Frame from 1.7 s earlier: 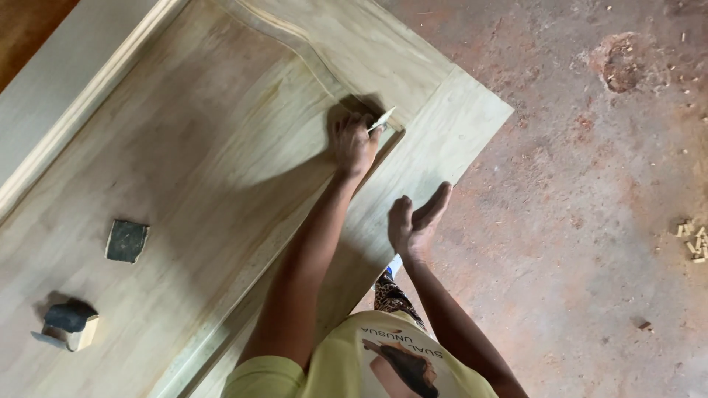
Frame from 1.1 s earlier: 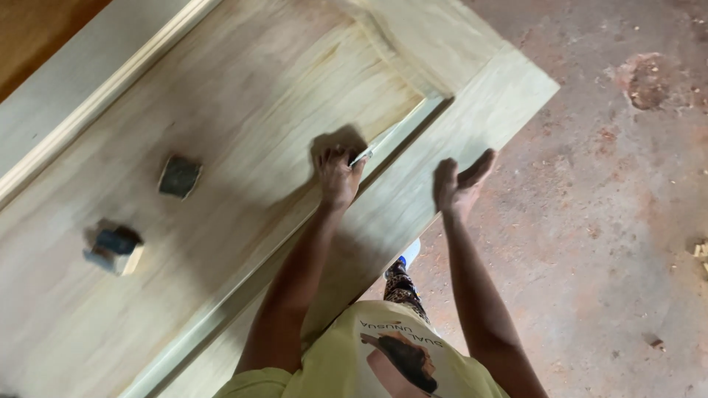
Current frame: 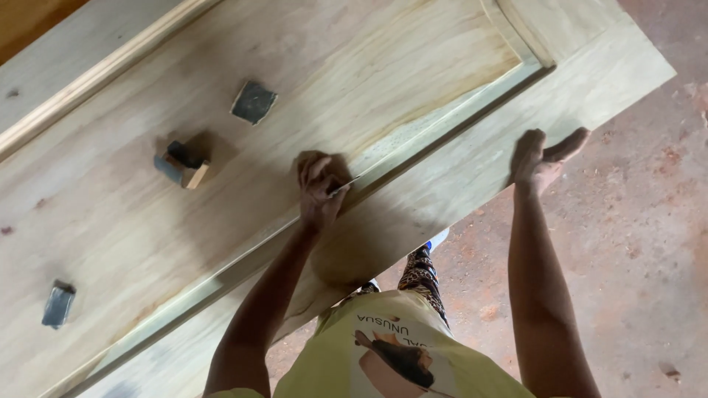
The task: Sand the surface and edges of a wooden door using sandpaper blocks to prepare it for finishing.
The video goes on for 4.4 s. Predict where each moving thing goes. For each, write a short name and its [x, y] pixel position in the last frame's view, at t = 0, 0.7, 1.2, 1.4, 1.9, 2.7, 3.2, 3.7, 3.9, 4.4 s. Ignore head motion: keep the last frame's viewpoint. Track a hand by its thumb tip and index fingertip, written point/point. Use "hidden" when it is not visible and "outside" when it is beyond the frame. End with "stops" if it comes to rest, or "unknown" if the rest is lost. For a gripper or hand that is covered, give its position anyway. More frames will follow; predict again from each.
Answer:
worn gray folded sandpaper pad: [342, 188] [479, 95] [482, 94] [446, 120] [327, 225] [249, 311] [251, 292] [210, 303] [198, 313] [190, 317]
left hand: [350, 188]/[344, 183] [479, 103]/[469, 94] [485, 98]/[474, 87] [453, 124]/[442, 116] [345, 216]/[338, 210] [261, 300]/[255, 295] [252, 288]/[246, 290] [217, 302]/[209, 307] [203, 313]/[196, 316] [198, 317]/[192, 318]
right hand: [564, 140]/[580, 127] [524, 153]/[574, 151] [518, 155]/[572, 152] [522, 149]/[577, 145] [556, 127]/[604, 115] [370, 200]/[399, 167] [358, 235]/[354, 203] [299, 275]/[280, 258] [323, 249]/[303, 233] [334, 186]/[310, 161]

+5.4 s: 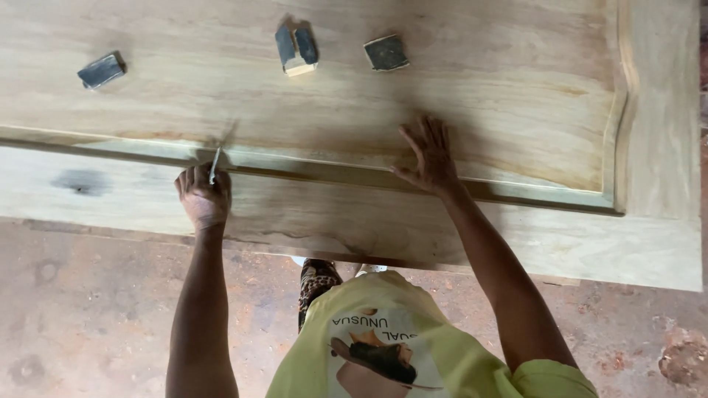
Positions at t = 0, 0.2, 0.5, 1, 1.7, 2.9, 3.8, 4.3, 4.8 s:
worn gray folded sandpaper pad: [215, 166] [218, 169] [271, 184] [363, 163] [375, 140] [364, 117] [369, 107] [348, 130] [331, 134]
left hand: [216, 173]/[212, 168] [220, 176]/[216, 171] [277, 181]/[277, 175] [384, 177]/[372, 181] [289, 163]/[274, 161] [286, 169]/[274, 168] [285, 169]/[273, 167] [280, 168]/[266, 166] [282, 168]/[267, 169]
right hand: [393, 168]/[399, 128] [383, 167]/[388, 123] [399, 175]/[392, 131] [373, 169]/[373, 157] [381, 141]/[379, 133] [369, 120]/[373, 79] [368, 105]/[356, 104] [343, 113]/[332, 127] [333, 121]/[334, 123]

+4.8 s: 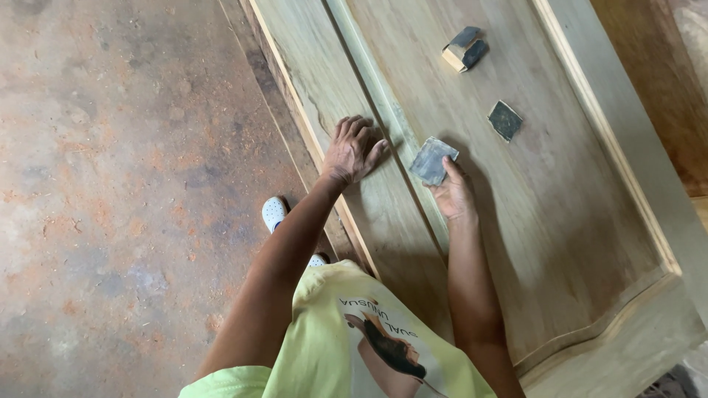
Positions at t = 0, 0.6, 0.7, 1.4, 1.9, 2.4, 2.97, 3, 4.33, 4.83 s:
worn gray folded sandpaper pad: [434, 161] [440, 169] [440, 169] [432, 166] [410, 130] [432, 184] [419, 156] [424, 163] [411, 140] [431, 194]
left hand: [388, 143]/[375, 132] [390, 139]/[378, 131] [390, 138]/[377, 132] [389, 139]/[377, 129] [384, 141]/[373, 132] [377, 134]/[371, 134] [374, 138]/[370, 133] stops
right hand: [446, 156]/[444, 158] [432, 177]/[439, 176] [431, 178]/[440, 179] [429, 171]/[437, 174] [410, 139]/[416, 136] [432, 190]/[438, 191] [421, 162]/[424, 161] [423, 169]/[427, 168] [411, 146]/[417, 145] [424, 175]/[429, 174]

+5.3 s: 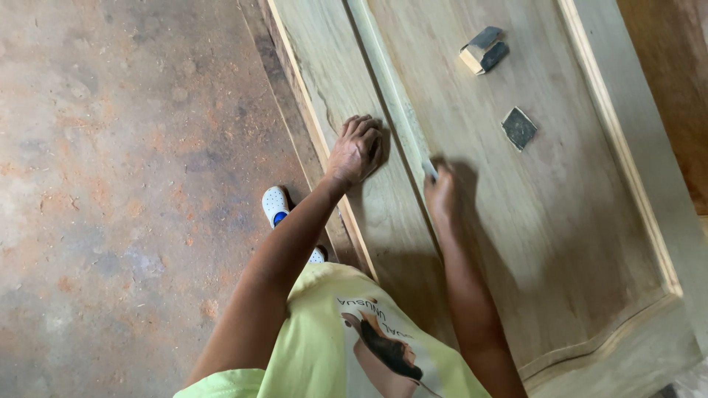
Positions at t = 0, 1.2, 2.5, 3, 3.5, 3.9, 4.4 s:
worn gray folded sandpaper pad: [429, 169] [441, 200] [412, 131] [422, 159] [415, 134] [421, 160] [415, 154]
right hand: [432, 183]/[438, 180] [437, 203]/[446, 203] [407, 141]/[416, 143] [418, 166]/[426, 165] [408, 144]/[418, 141] [411, 166]/[421, 159] [413, 157]/[419, 159]

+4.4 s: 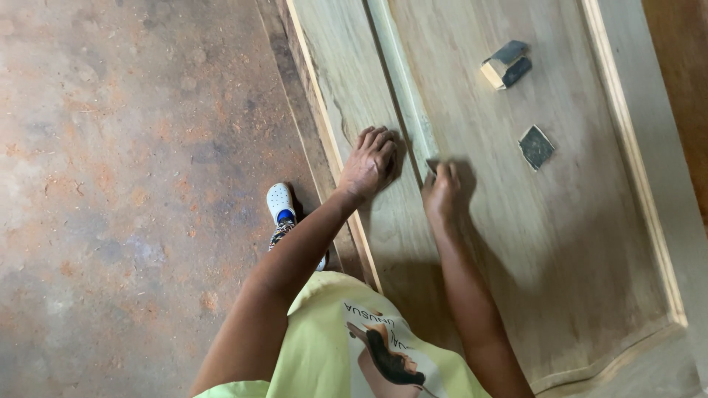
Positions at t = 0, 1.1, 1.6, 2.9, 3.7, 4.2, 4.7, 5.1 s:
worn gray folded sandpaper pad: [431, 167] [415, 121] [453, 229] [417, 132] [456, 227] [448, 216] [419, 126] [493, 224]
left hand: [398, 157]/[394, 149] [394, 161]/[389, 148] [394, 156]/[391, 147] [389, 160]/[386, 149] [393, 160]/[392, 153] [393, 162]/[394, 154] [389, 168]/[389, 152] [427, 177]/[407, 141]
right hand: [429, 170]/[436, 173] [415, 128]/[420, 127] [448, 233]/[459, 234] [409, 146]/[423, 143] [442, 232]/[457, 226] [441, 220]/[451, 221] [412, 136]/[419, 141] [480, 215]/[491, 220]

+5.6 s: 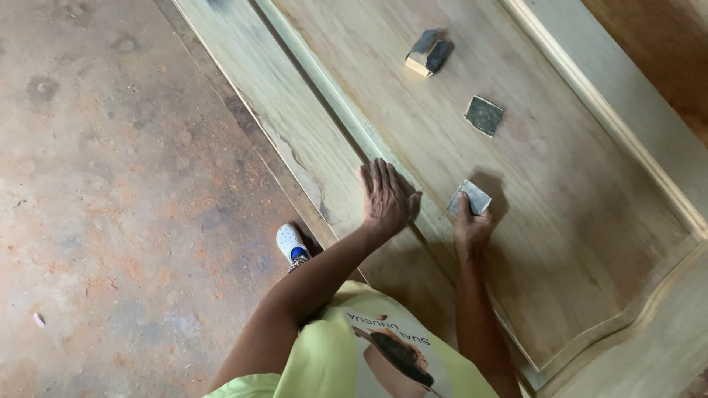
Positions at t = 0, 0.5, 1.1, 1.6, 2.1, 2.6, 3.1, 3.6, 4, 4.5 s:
worn gray folded sandpaper pad: [469, 200] [468, 202] [454, 197] [389, 115] [366, 80] [363, 70] [351, 61] [368, 93] [341, 53] [367, 89]
left hand: [419, 196]/[389, 163] [395, 147]/[361, 125] [379, 131]/[346, 105] [346, 116]/[328, 87] [307, 67]/[282, 49] [303, 66]/[279, 47] [299, 65]/[275, 46] stops
right hand: [457, 191]/[462, 202] [456, 192]/[463, 206] [441, 190]/[451, 197] [384, 124]/[395, 128] [365, 89]/[371, 89] [356, 76]/[364, 74] [346, 75]/[358, 69] [358, 101]/[370, 95] [335, 64]/[346, 59] [357, 93]/[368, 88]

